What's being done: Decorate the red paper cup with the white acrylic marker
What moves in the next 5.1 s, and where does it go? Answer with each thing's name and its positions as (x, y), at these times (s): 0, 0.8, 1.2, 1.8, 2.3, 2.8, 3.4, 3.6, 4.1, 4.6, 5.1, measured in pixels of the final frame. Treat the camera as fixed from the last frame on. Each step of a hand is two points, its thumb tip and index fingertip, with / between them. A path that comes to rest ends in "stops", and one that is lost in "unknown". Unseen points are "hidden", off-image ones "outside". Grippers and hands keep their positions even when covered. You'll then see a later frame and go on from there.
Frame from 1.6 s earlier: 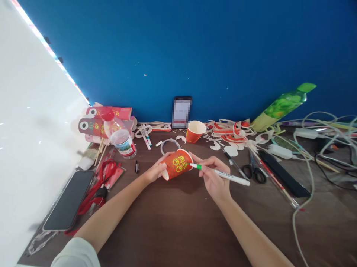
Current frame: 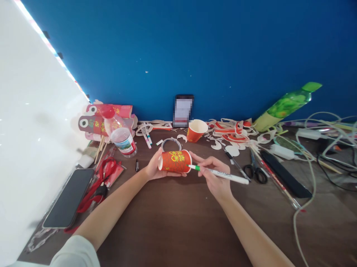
red paper cup with gold lettering: (176, 162) (176, 161) (176, 161) (173, 157) stops
white acrylic marker with green band: (219, 174) (218, 173) (216, 171) (210, 177) (214, 175) (213, 171) (210, 175) (209, 175) (211, 174) (213, 174) (211, 179)
left hand: (160, 145)/(184, 158) (161, 145)/(185, 158) (162, 145)/(184, 157) (158, 142)/(183, 157) (159, 143)/(184, 157) (159, 142)/(181, 150) (158, 142)/(181, 151) (159, 142)/(181, 151) (159, 142)/(181, 152) (159, 142)/(181, 150) (161, 143)/(181, 153)
right hand: (199, 165)/(201, 169) (198, 164)/(200, 169) (199, 162)/(199, 165) (192, 168)/(192, 169) (194, 164)/(195, 168) (198, 164)/(196, 165) (192, 165)/(192, 168) (191, 165)/(191, 167) (192, 163)/(194, 167) (196, 164)/(195, 165) (192, 169)/(192, 170)

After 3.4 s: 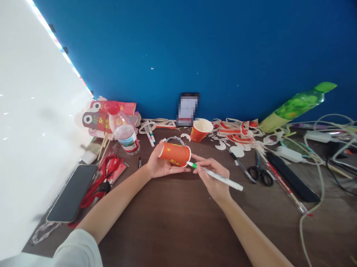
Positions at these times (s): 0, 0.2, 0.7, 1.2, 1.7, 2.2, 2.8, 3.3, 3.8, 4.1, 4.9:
left hand: (162, 141)/(185, 151) (162, 141)/(185, 151) (163, 140)/(185, 151) (163, 141)/(184, 149) (164, 142)/(184, 153) (164, 141)/(185, 153) (165, 141)/(186, 153) (166, 143)/(188, 159) (166, 144)/(186, 167) stops

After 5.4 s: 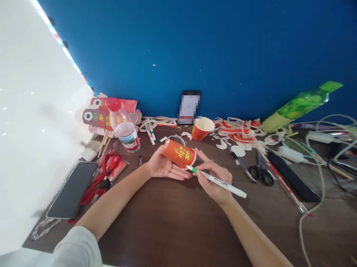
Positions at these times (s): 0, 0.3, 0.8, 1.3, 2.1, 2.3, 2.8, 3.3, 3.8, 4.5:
white acrylic marker with green band: (216, 181) (216, 180) (219, 179) (208, 167) (224, 171) (220, 177) (215, 177) (217, 177) stops
left hand: (169, 142)/(190, 166) (168, 142)/(190, 166) (168, 142)/(190, 166) (167, 142)/(190, 166) (182, 154)/(178, 150) (183, 156)/(173, 149) (187, 161)/(174, 149) (186, 159)/(173, 150) (186, 157)/(173, 151) (182, 153)/(177, 155)
right hand: (196, 172)/(195, 171) (197, 170)/(196, 171) (199, 167)/(198, 169) (187, 169)/(198, 148) (213, 156)/(210, 151) (204, 164)/(206, 160) (199, 164)/(199, 162) (200, 164)/(201, 162) stops

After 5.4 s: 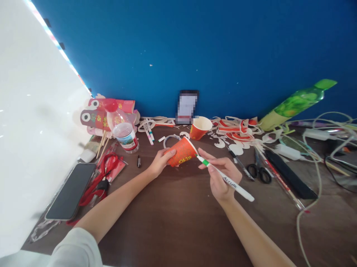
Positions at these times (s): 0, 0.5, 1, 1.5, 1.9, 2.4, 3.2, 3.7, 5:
red paper cup with gold lettering: (182, 152) (172, 143) (167, 148) (172, 146) (164, 146) stops
white acrylic marker with green band: (225, 178) (218, 165) (202, 164) (199, 163) (211, 172) (219, 165) stops
left hand: (177, 149)/(178, 153) (170, 147)/(174, 144) (170, 150)/(173, 143) (171, 147)/(174, 143) (161, 143)/(165, 141) (162, 141)/(165, 141) stops
right hand: (208, 165)/(205, 163) (206, 155)/(209, 149) (197, 158)/(197, 151) (195, 158)/(192, 153) (204, 161)/(200, 158) (210, 156)/(208, 156) stops

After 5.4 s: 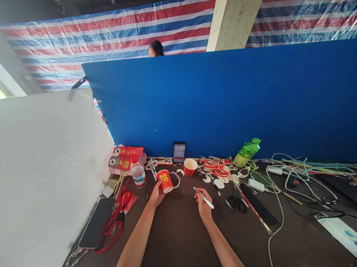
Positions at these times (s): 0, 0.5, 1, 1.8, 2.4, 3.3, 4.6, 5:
red paper cup with gold lettering: (165, 181) (165, 181) (168, 184) (176, 193) stops
white acrylic marker with green band: (204, 198) (204, 198) (204, 199) (202, 210) (202, 214) (204, 212) stops
left hand: (162, 178)/(165, 177) (162, 178)/(165, 176) (165, 180)/(164, 176) (182, 205)/(169, 180) (183, 206)/(173, 181) stops
right hand: (197, 190)/(195, 190) (197, 189)/(195, 190) (197, 189)/(196, 190) (185, 202)/(187, 205) (186, 203)/(189, 207) (188, 202)/(191, 207) stops

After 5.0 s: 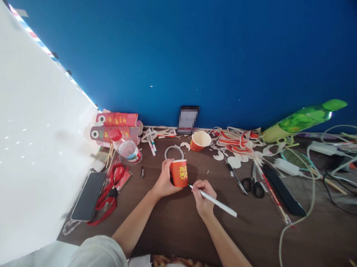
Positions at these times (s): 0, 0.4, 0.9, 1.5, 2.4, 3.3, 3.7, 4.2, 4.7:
white acrylic marker with green band: (213, 200) (213, 200) (215, 200) (212, 200) (218, 199) (208, 208) stops
right hand: (194, 184)/(197, 190) (193, 185)/(196, 190) (196, 184)/(199, 189) (193, 184)/(195, 188) (207, 184)/(199, 185) (190, 191)/(193, 192) stops

